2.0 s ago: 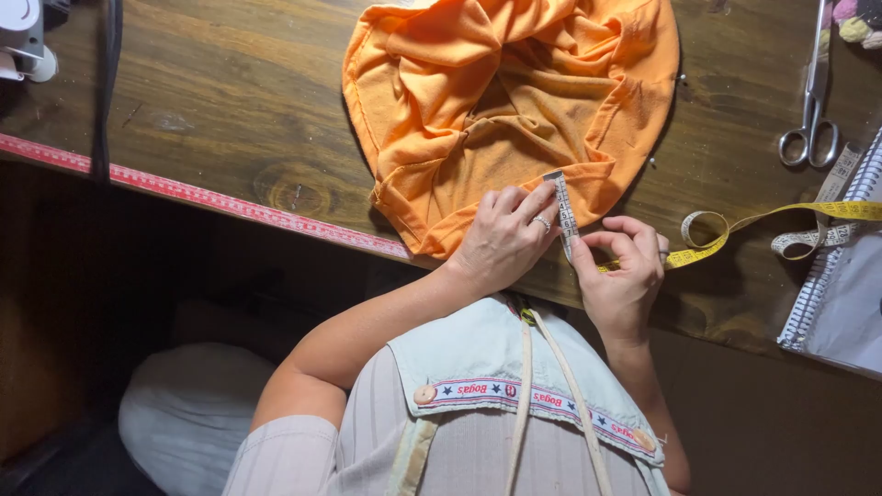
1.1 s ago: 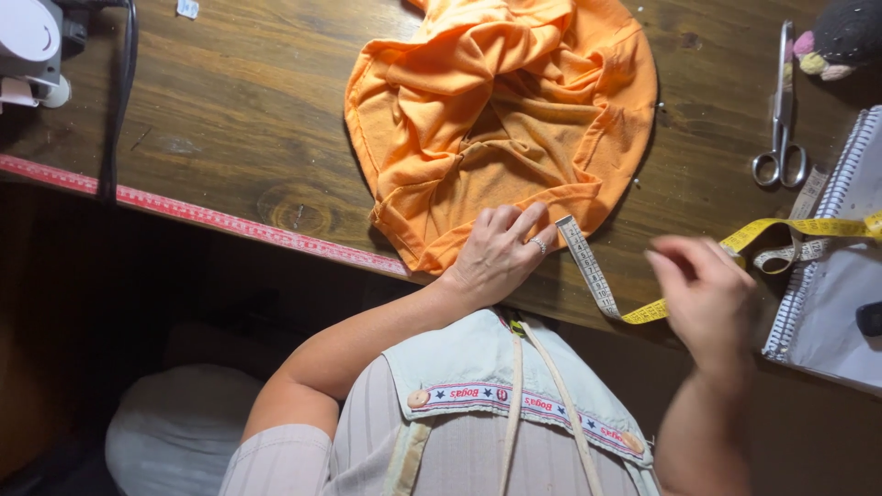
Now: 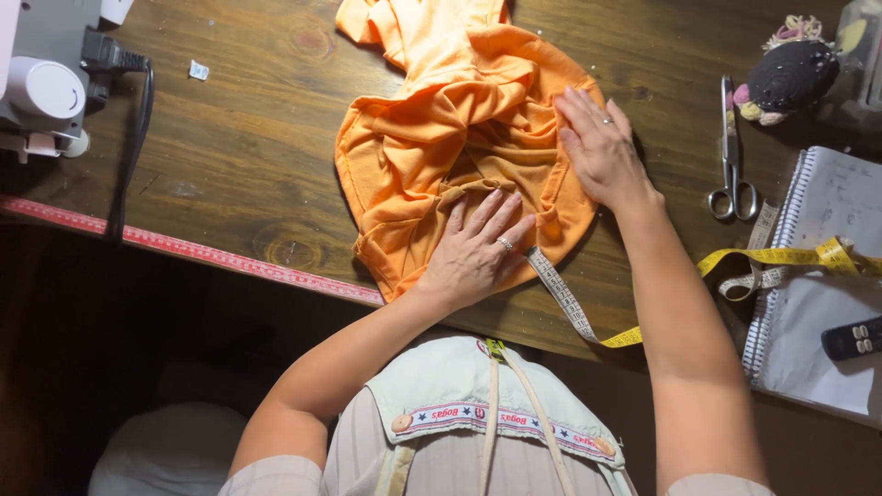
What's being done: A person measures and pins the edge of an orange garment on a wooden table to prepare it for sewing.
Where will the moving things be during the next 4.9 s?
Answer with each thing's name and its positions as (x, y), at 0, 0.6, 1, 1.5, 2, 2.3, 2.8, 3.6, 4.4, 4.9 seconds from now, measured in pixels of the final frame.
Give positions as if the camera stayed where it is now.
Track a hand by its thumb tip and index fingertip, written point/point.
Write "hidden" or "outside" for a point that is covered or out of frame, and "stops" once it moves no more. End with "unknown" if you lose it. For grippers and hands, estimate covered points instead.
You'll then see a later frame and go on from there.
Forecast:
orange garment: (471, 152) (508, 133) (507, 131) (506, 116) (501, 111) (511, 124) (511, 133) stops
left hand: (525, 254)/(532, 217) (505, 232)/(521, 194) (500, 240)/(543, 234) (543, 235)/(535, 232) (534, 226)/(545, 210) (533, 228)/(540, 190) (539, 219)/(549, 189) (539, 227)/(540, 225) (543, 241)/(537, 236) (524, 252)/(532, 232)
right hand: (561, 131)/(555, 98) (624, 153)/(667, 126) (542, 240)/(548, 219) (547, 247)/(549, 241) (805, 62)/(811, 49) (803, 66)/(820, 62) (800, 68)/(823, 67) (705, 149)/(705, 154) (547, 253)/(558, 259) (544, 260)/(557, 267)

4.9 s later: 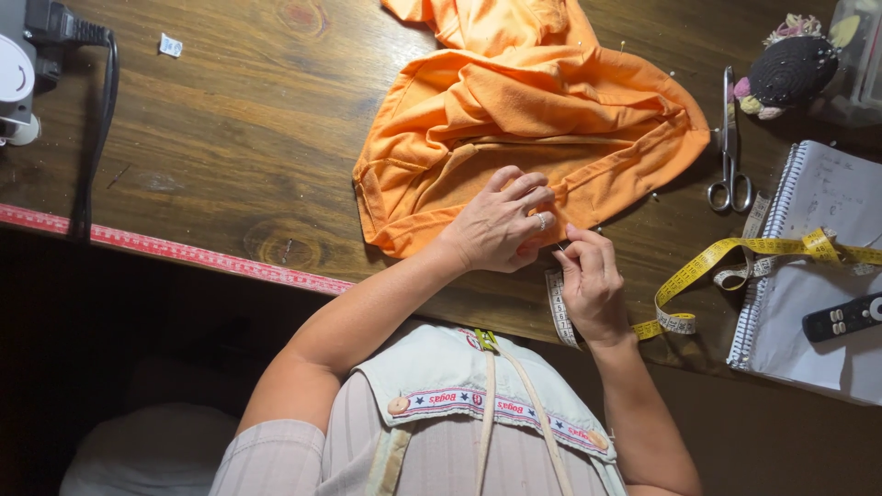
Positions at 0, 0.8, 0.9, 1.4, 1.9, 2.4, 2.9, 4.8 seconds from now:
left hand: (533, 242)/(544, 223) (536, 246)/(556, 231) (537, 246)/(557, 233) (542, 250)/(542, 240) (559, 238)/(560, 224) (550, 242)/(558, 225) (544, 226)/(548, 220) (526, 285)/(521, 239)
right hand: (556, 251)/(568, 258) (552, 257)/(566, 263) (552, 258)/(566, 264) (578, 263)/(590, 271) (561, 255)/(577, 261) (555, 248)/(570, 255) (554, 243)/(564, 256) (796, 67)/(814, 49)

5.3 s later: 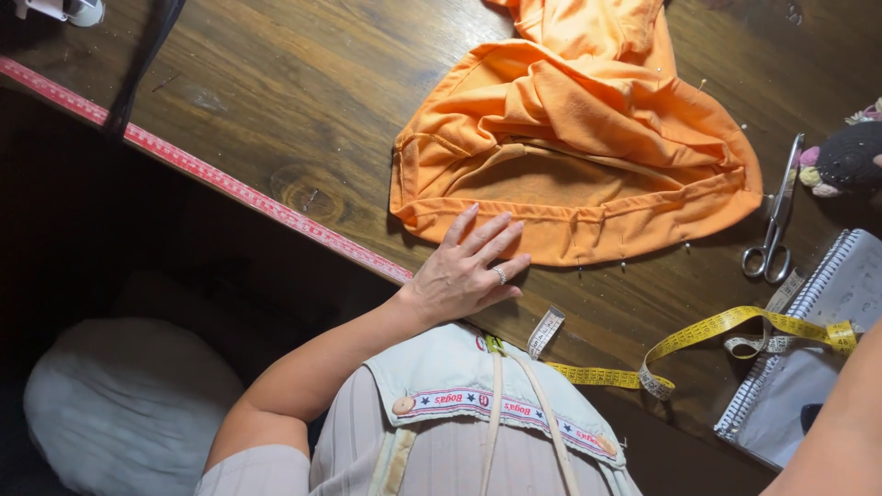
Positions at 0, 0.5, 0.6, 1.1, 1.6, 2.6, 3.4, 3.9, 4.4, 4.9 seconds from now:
orange garment: (572, 138) (572, 138) (572, 138) (576, 141) (576, 144) (579, 143) (564, 143) (563, 138) (566, 140) (552, 147)
yellow and white measuring tape: (710, 327) (710, 327) (710, 327) (710, 327) (710, 327) (699, 331) (665, 314) (645, 298) stops
sewing pin: hidden hidden (621, 288) (538, 268) (528, 269) stops
left hand: (528, 293)/(532, 256) (524, 291)/(527, 258) (519, 295)/(523, 263) (518, 299)/(530, 262) (515, 300)/(528, 255) (431, 233)/(402, 195) (421, 210)/(437, 189) (419, 216)/(427, 207) (439, 214)/(453, 211) (444, 217)/(472, 211)

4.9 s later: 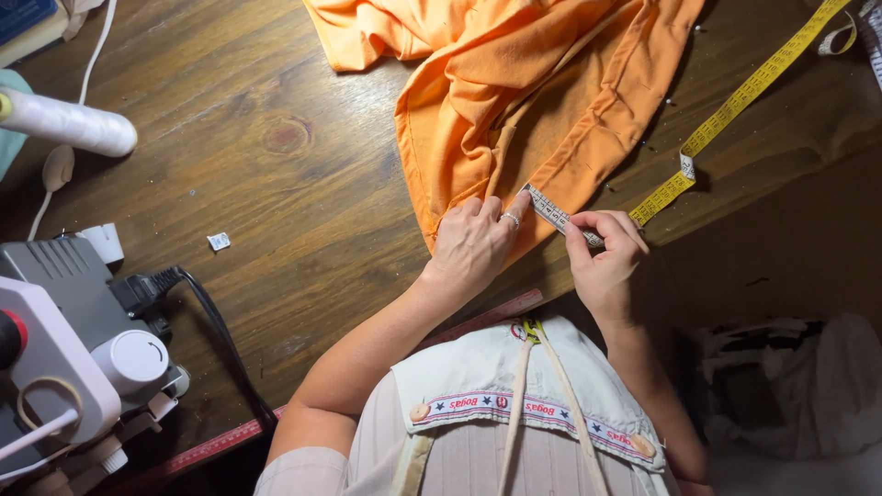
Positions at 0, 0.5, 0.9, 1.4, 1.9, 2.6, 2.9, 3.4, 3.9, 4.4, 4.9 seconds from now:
orange garment: (526, 90) (527, 94) (529, 92) (533, 89) (534, 91) (531, 88) (528, 88) (529, 87) (530, 82) (528, 65) (529, 71)
yellow and white measuring tape: (741, 99) (745, 98) (746, 100) (758, 95) (761, 99) (748, 97) (748, 94) (754, 83) stops
left hand: (512, 224)/(524, 197) (529, 236)/(527, 195) (530, 203)/(513, 196) (531, 208)/(516, 207) (529, 204)/(521, 206) (517, 200)/(513, 199) (506, 184)/(503, 185) (506, 178)/(507, 176) (545, 226)/(550, 219) (562, 245)/(554, 218) (579, 270)/(568, 208)
right hand: (570, 226)/(575, 222) (564, 232)/(574, 225) (565, 231)/(574, 224) (566, 231)/(576, 223) (565, 233)/(576, 225) (601, 241)/(602, 235) (597, 239)/(583, 218) (584, 235)/(563, 210) (581, 231)/(561, 209) (546, 175)/(550, 165) (572, 161)/(573, 148)

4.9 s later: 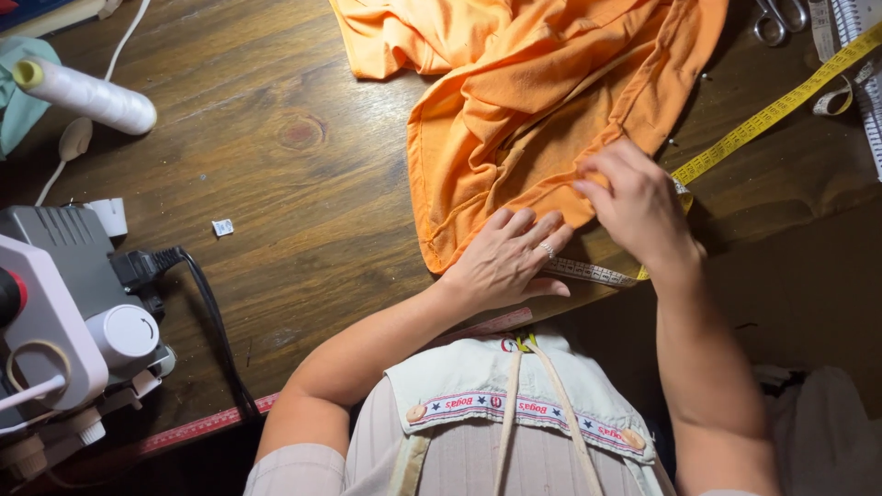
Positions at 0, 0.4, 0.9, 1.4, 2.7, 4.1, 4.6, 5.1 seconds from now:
yellow and white measuring tape: (755, 125) (743, 128) (739, 138) (733, 135) (722, 134) (732, 140) (755, 123) (755, 123)
left hand: (573, 291)/(568, 230) (544, 305)/(545, 237) (540, 282)/(531, 243) (533, 280)/(526, 243) (530, 279)/(522, 246) (498, 241)/(468, 216) (496, 221)/(484, 211) (500, 214)/(496, 211)
right hand: (576, 186)/(578, 173) (576, 281)/(585, 277) (554, 237)/(564, 236) (545, 220)/(547, 227) (550, 233)/(559, 230) (667, 230)/(685, 230) (582, 244)/(564, 231) (556, 262)/(545, 239)

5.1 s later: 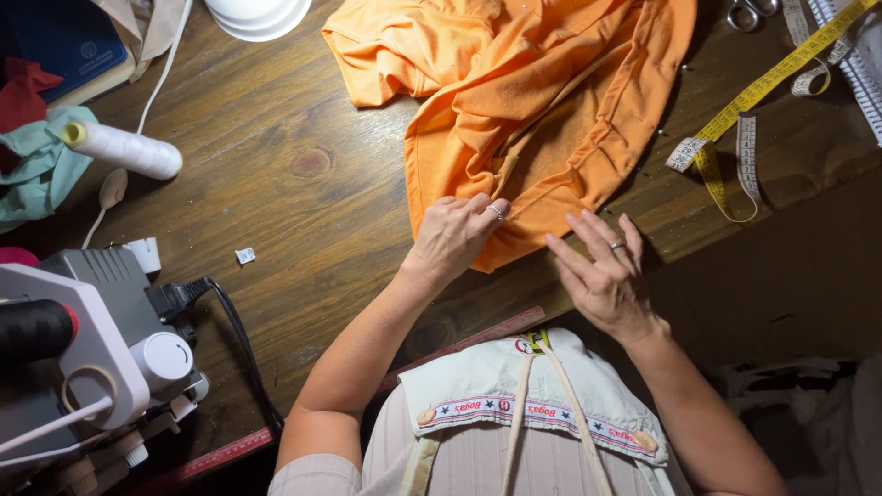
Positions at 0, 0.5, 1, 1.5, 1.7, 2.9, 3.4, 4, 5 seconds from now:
orange garment: (528, 107) (522, 105) (519, 103) (512, 97) (503, 95) (540, 103) stops
sewing pin: hidden hidden hidden hidden hidden (617, 76) (601, 151) (584, 229) (557, 239)
left hand: (499, 216)/(494, 214) (535, 288)/(537, 255) (530, 288)/(525, 258) (559, 286)/(547, 236) (578, 265)/(551, 221) (619, 244)/(581, 202) (616, 255)/(561, 208) (591, 290)/(559, 224) (589, 295)/(550, 238)
right hand: (559, 257)/(545, 236) (556, 253)/(548, 235) (528, 201)/(531, 170) (547, 161)/(548, 159) outside (577, 138)/(583, 147) (591, 166)/(595, 165) (583, 222)/(585, 220) (559, 243)/(570, 245)

